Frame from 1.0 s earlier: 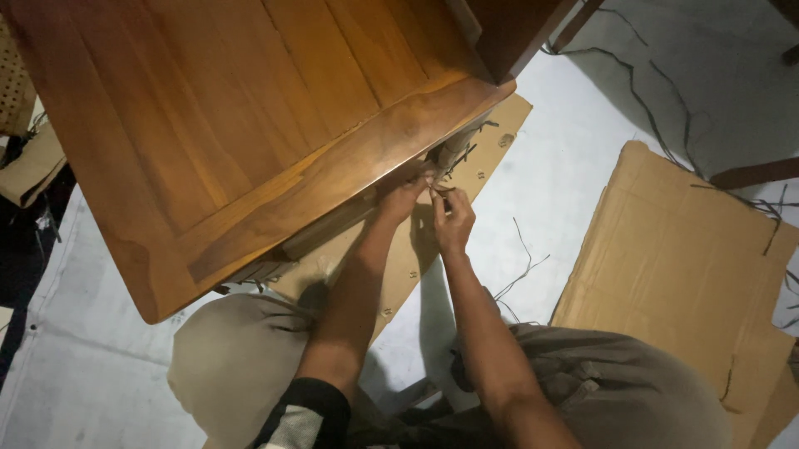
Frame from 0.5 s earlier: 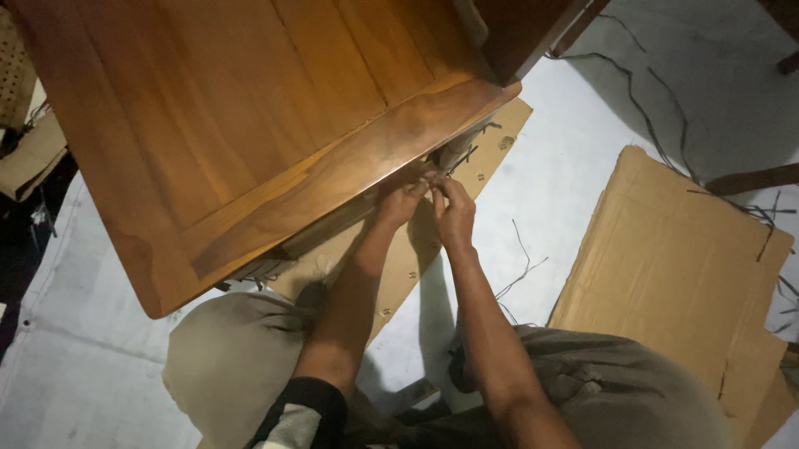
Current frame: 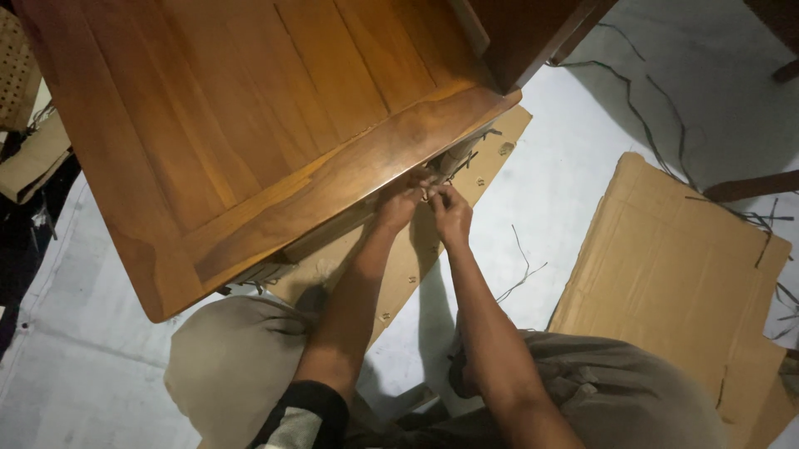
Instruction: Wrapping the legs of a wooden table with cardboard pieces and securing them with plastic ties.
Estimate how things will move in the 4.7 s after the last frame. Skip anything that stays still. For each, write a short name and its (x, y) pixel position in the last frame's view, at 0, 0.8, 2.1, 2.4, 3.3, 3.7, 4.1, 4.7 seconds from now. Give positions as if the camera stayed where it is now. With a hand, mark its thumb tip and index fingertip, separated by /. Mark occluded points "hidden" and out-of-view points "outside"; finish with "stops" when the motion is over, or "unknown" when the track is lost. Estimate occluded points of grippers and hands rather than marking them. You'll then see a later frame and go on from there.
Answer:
left hand: (417, 196)/(418, 198) (428, 193)/(425, 200) (404, 184)/(401, 188) (407, 183)/(412, 177) (420, 189)/(412, 191) (421, 183)/(411, 195) (421, 188)/(412, 205) (418, 190)/(413, 197)

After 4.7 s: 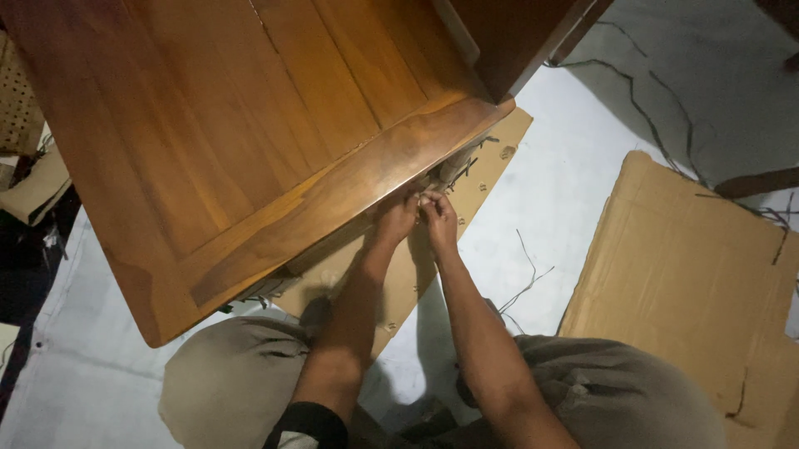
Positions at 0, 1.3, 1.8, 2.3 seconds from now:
black plastic tie: (421, 197) (425, 202) (421, 195) (434, 188)
left hand: (413, 200)/(410, 206) (410, 187)/(405, 190) (409, 187)/(400, 175) (458, 261)/(461, 248)
right hand: (423, 199)/(422, 192) (428, 211)/(430, 210) (447, 228)/(445, 232) (476, 252)/(472, 255)

